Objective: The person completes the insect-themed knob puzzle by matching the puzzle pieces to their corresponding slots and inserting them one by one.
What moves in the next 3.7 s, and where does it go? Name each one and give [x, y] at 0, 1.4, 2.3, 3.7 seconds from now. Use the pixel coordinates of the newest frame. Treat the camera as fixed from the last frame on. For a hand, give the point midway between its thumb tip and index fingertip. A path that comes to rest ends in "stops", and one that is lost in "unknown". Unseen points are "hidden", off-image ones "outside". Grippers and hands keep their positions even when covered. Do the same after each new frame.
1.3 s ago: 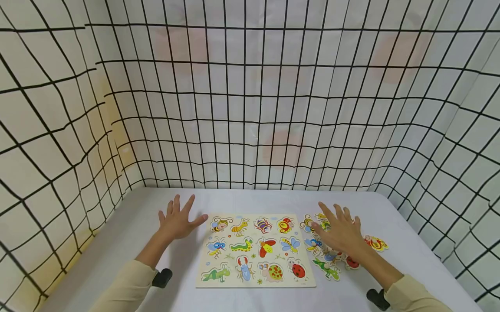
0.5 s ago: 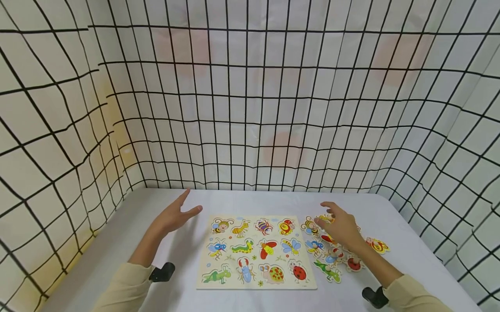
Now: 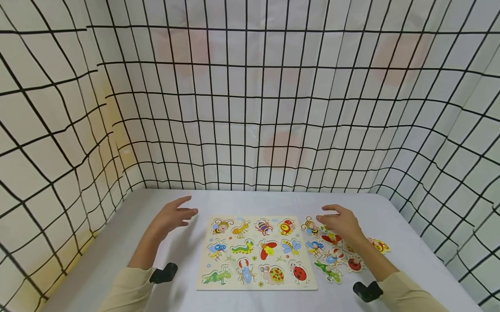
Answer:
left hand: [198, 204] [206, 228] [210, 231] [210, 233]
right hand: [323, 213] [316, 221] [312, 224] [313, 226]

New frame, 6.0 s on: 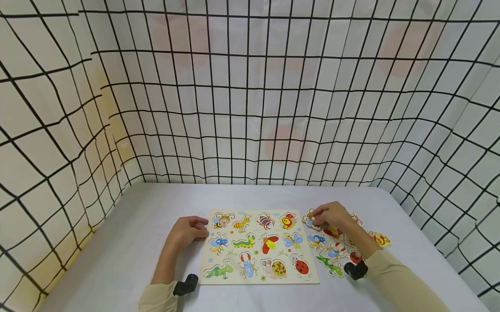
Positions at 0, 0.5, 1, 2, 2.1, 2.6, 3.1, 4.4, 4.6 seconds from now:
bee puzzle piece with blue wings: [311, 218] [303, 219] [289, 219] [261, 220] [258, 219] [242, 222] [234, 221] [220, 221] [220, 221]
right hand: [315, 218] [307, 218] [293, 216] [263, 217] [261, 217] [249, 217] [238, 218] [223, 219] [223, 220]

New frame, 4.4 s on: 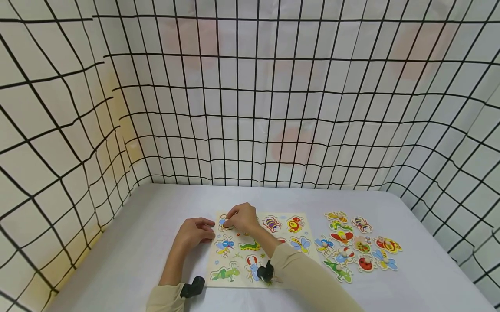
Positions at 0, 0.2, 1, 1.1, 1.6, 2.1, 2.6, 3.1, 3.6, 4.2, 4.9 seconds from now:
right hand: [229, 221] [229, 222] [230, 223] [230, 222] [230, 222] [230, 222] [231, 223] [234, 219] [257, 212] [280, 205] [308, 200]

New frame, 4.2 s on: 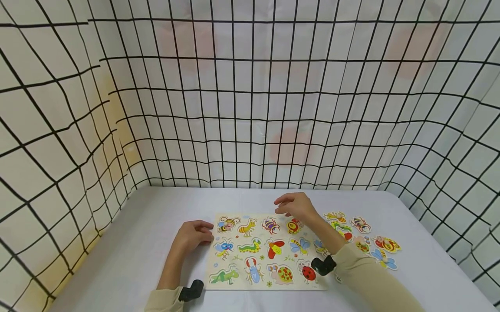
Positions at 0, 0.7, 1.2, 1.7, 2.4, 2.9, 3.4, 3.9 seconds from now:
right hand: [279, 206] [307, 201] [327, 201] [338, 204] [339, 211] [340, 213] stops

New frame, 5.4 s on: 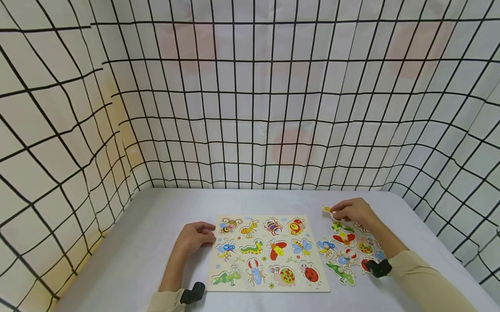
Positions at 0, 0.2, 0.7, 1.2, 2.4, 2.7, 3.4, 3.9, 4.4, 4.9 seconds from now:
yellow ant puzzle piece: [330, 211] [326, 211] [318, 212] [308, 215] [275, 225] [272, 226] [259, 228] [253, 230] [248, 230] [247, 230]
right hand: [335, 212] [331, 212] [321, 214] [310, 216] [279, 221] [272, 221] [260, 224] [254, 225] [251, 227] [249, 227]

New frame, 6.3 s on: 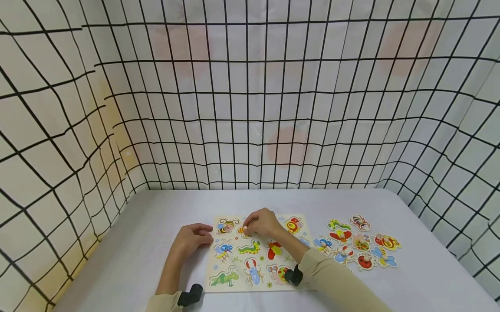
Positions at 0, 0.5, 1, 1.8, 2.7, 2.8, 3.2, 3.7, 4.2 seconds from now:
right hand: [248, 229] [248, 229] [248, 228] [258, 223] [294, 215] [298, 214] [312, 210] [331, 206] [351, 205]

